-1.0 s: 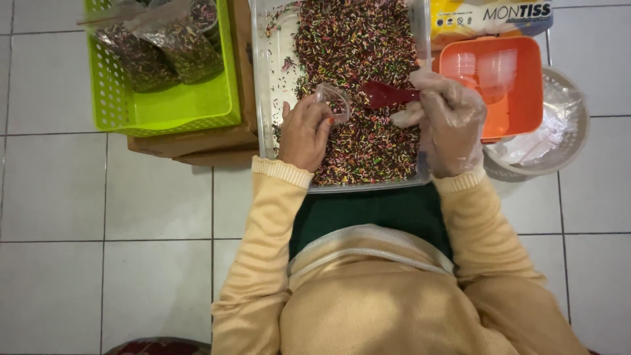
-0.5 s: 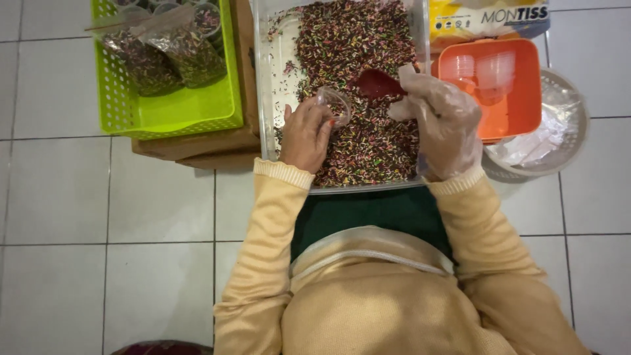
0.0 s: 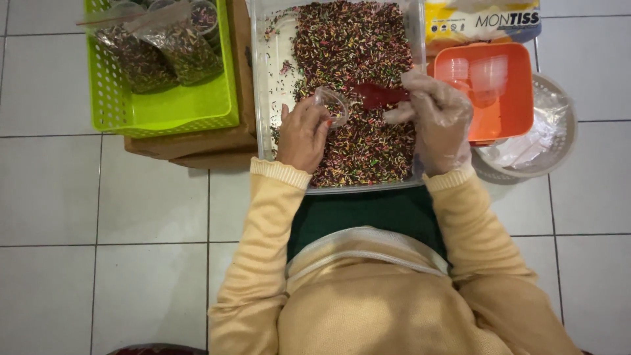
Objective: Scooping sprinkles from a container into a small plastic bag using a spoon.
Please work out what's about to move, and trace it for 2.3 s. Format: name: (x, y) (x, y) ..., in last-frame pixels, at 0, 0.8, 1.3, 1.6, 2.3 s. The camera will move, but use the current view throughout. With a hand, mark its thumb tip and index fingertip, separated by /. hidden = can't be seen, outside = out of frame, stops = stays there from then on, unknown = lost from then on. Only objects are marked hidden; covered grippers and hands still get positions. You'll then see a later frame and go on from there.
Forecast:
right hand: (412, 88)/(402, 80) (403, 101)/(395, 95) (412, 87)/(404, 82) (417, 89)/(407, 77) (420, 82)/(409, 84)

